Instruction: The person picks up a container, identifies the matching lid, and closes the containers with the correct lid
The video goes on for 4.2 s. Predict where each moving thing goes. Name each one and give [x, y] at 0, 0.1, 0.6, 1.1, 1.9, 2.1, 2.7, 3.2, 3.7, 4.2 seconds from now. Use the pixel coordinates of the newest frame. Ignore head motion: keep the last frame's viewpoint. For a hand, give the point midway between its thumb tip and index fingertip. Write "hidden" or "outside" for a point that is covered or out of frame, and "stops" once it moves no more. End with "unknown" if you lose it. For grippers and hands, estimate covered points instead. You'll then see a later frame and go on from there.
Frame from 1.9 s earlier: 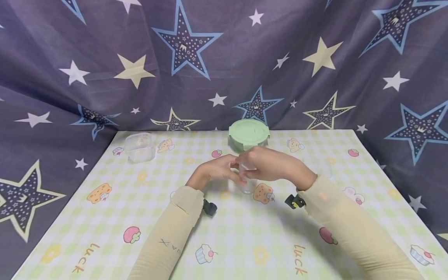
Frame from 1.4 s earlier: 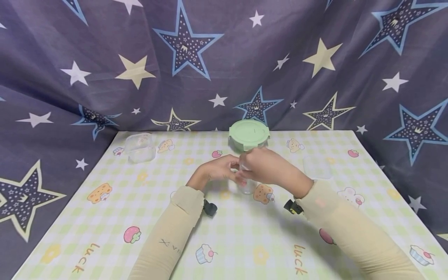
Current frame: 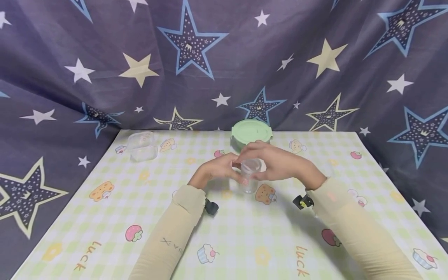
clear cylindrical bottle: [249, 180] [249, 181] [249, 180] [249, 180] [242, 175] stops
right hand: [238, 171] [240, 170] [238, 171] [241, 172] [238, 160] [238, 158] [243, 164] [242, 165] stops

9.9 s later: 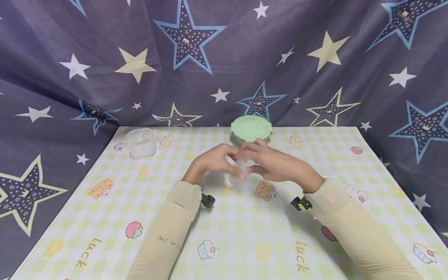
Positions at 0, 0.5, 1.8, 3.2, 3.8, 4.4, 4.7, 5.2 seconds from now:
clear cylindrical bottle: [239, 170] [238, 169] [246, 163] [263, 151] [286, 136] [290, 139] stops
round translucent bottle cap: [246, 159] [245, 157] [248, 147] [267, 138] [291, 125] [295, 127] stops
left hand: [239, 169] [238, 164] [245, 158] [262, 147] [283, 133] [284, 135] [283, 136] [266, 136]
right hand: [236, 167] [235, 161] [237, 151] [260, 139] [285, 126] [289, 129] stops

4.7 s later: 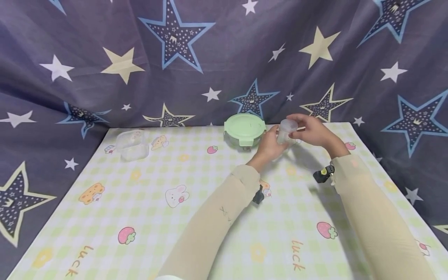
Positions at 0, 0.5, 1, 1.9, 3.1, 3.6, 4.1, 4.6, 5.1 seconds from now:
clear square container: [133, 145] [133, 145] [133, 145] [133, 145] [133, 146] [140, 143] [163, 144] [190, 153] [203, 160]
left hand: [276, 135] [259, 134] [207, 123] [106, 124] [125, 142] [134, 137] [157, 138] [184, 145] [197, 153]
right hand: [282, 127] [283, 126] [290, 132] [308, 148] [312, 151] stops

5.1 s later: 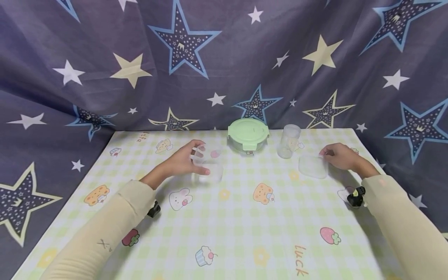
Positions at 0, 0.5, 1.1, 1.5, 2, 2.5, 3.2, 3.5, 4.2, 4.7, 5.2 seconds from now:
clear square container: [208, 163] [220, 166] [232, 171] [239, 173] [246, 177] stops
clear square lid: [313, 166] [309, 164] [296, 162] [282, 158] [267, 147] [257, 140] [250, 133] stops
left hand: [202, 156] [213, 159] [226, 165] [231, 168] [239, 173] [239, 172] [230, 128] [228, 130] [229, 134] [228, 132] [227, 130]
right hand: [314, 155] [311, 153] [298, 151] [286, 148] [274, 139] [266, 135] [261, 130] [261, 130] [258, 132] stops

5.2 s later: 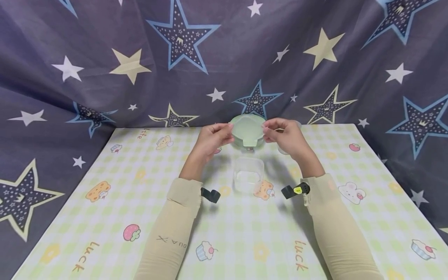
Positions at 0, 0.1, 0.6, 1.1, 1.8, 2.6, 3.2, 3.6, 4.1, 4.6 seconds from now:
clear square lid: [248, 130] [247, 130] [247, 131] [247, 135] [247, 146] [249, 146] [248, 147] [248, 153] [248, 162] [249, 167]
left hand: [227, 126] [227, 125] [228, 128] [229, 131] [230, 136] [233, 135] [233, 136] [233, 144] [234, 151] [235, 156]
right hand: [257, 129] [256, 129] [254, 131] [255, 132] [252, 140] [253, 138] [253, 139] [250, 142] [252, 152] [252, 156]

